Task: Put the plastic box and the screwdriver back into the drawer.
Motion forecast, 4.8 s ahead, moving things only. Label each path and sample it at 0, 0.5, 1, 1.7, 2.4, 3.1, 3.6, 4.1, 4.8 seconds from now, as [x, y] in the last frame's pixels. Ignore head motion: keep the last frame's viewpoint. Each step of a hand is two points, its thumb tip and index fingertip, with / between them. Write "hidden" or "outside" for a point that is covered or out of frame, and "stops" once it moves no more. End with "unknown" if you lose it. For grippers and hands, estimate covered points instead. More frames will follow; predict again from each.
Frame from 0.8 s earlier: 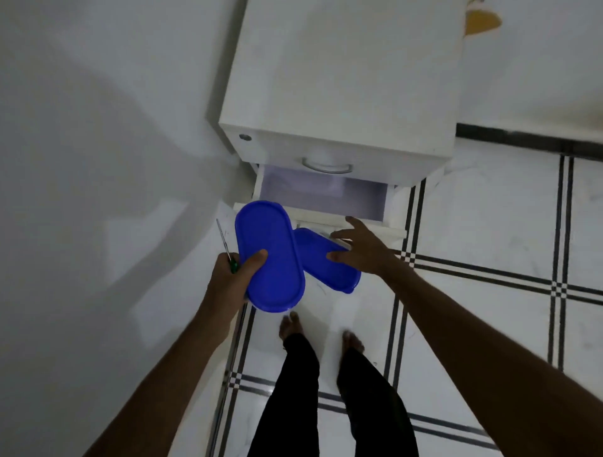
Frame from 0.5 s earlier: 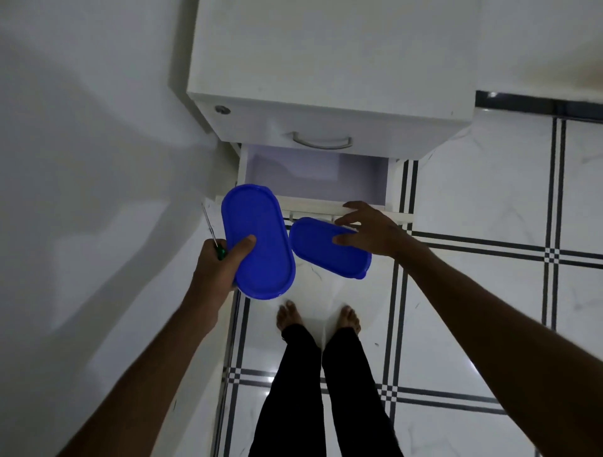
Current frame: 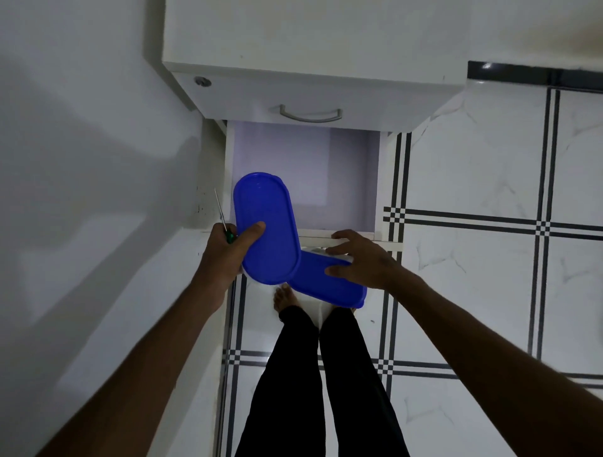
blue oval plastic box: [267, 228] [269, 193] [290, 180] [277, 181] [274, 179] [274, 179] [274, 179] [274, 179] hidden
blue oval plastic box: [326, 278] [353, 239] [342, 177] [345, 191] [346, 189] [346, 189] [346, 189] [346, 189] hidden
green-handled screwdriver: [224, 221] [246, 188] [261, 165] [255, 160] [268, 171] [311, 187] [300, 188] [300, 188] hidden
white drawer with metal handle: [309, 188] [307, 191] [307, 191] [307, 191] [307, 191] [307, 191] [307, 191] [307, 190] [306, 143]
left hand: [265, 224]/[248, 229] [270, 189]/[246, 195] [290, 175]/[264, 173] [279, 179]/[253, 168] [264, 183]/[266, 189] [273, 183]/[273, 187] [242, 238]/[241, 239] [263, 249]/[264, 241] [266, 162]/[264, 144]
right hand: [328, 269]/[327, 251] [375, 221]/[372, 214] [359, 181]/[361, 176] [346, 205]/[355, 174] [299, 203]/[301, 181] [308, 202]/[315, 197] [315, 203]/[312, 198] [321, 258]/[323, 247] [325, 180]/[347, 157]

